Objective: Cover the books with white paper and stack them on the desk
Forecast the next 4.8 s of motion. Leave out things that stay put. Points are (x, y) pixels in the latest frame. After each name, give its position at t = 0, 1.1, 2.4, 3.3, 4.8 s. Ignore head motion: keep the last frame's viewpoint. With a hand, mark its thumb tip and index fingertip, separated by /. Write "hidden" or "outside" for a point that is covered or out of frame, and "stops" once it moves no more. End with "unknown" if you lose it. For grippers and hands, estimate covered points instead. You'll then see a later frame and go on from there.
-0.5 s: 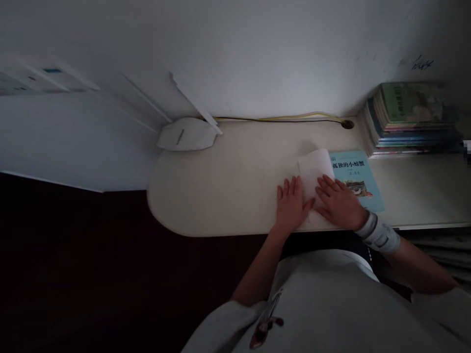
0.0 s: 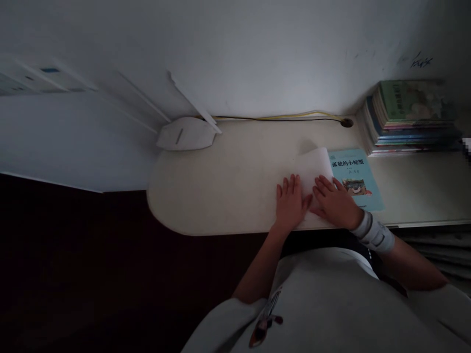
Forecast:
left hand: (309, 195)/(298, 177) (309, 194)/(301, 179) (337, 217)/(332, 192) (338, 198)/(321, 177) unknown
right hand: (310, 207)/(311, 190) (313, 177)/(311, 161) (311, 167)/(309, 154) (307, 169)/(310, 155) (375, 148)/(356, 134)

